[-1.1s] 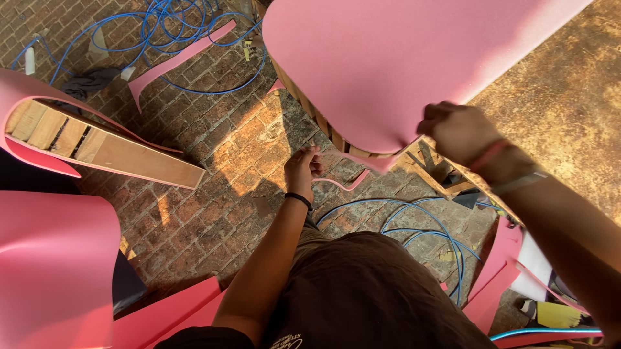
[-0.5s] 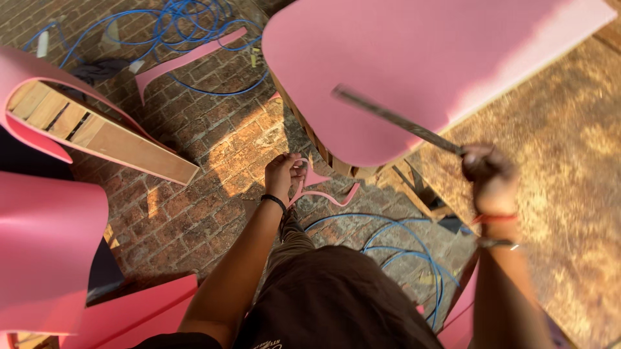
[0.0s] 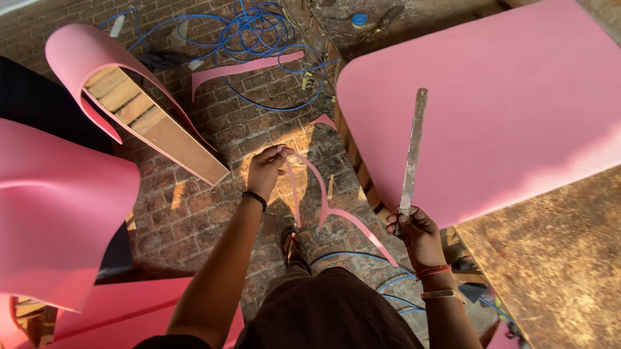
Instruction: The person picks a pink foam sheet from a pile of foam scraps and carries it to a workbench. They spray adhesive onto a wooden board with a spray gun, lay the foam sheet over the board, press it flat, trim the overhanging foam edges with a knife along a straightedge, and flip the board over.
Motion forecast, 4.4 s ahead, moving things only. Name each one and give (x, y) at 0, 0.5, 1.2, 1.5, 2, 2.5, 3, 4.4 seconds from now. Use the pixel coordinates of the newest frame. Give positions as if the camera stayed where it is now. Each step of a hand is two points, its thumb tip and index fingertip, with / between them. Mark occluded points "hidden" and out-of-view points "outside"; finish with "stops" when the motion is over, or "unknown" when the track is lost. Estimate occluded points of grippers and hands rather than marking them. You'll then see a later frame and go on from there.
wooden board frame covered with pink foam: (475, 116) (475, 116) (475, 116) (475, 116) (475, 116) (475, 116) (449, 172) (545, 137)
long metal knife blade: (413, 157) (318, 122) (279, 74) (330, 42) outside (353, 25) stops
thin curly pink foam offcut: (326, 206) (258, 192) (136, 210) (184, 201) hidden hidden hidden hidden
left hand: (283, 151)/(290, 150) (200, 140)/(207, 139) (25, 208)/(27, 208) (120, 122)/(121, 123) (252, 64)/(254, 63) (303, 69)/(307, 72) (344, 124)/(343, 132) (431, 79)/(454, 70)
right hand: (402, 216)/(396, 212) (322, 165)/(318, 163) (284, 110)/(281, 106) (316, 73)/(316, 71) (352, 19)/(351, 27) (378, 88)/(383, 92) (356, 147)/(384, 157) (402, 230)/(448, 251)

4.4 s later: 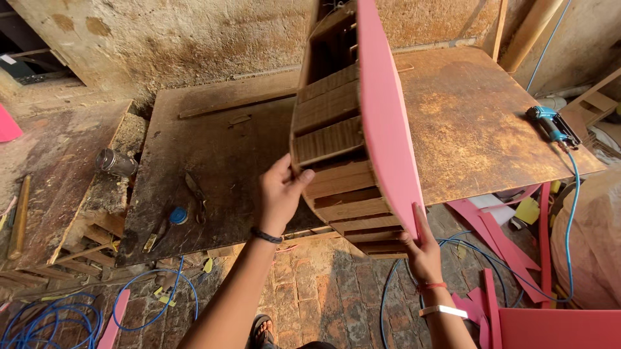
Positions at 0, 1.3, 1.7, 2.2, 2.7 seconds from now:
wooden board frame covered with pink foam: (354, 126) (503, 156) (512, 137) (460, 147) (385, 170)
left hand: (310, 169)/(303, 154) (394, 218)/(389, 224) (382, 201)/(385, 213) (334, 228)/(340, 233) (298, 227)/(305, 234)
right hand: (400, 232)/(415, 205) outside outside outside (486, 203)/(490, 198)

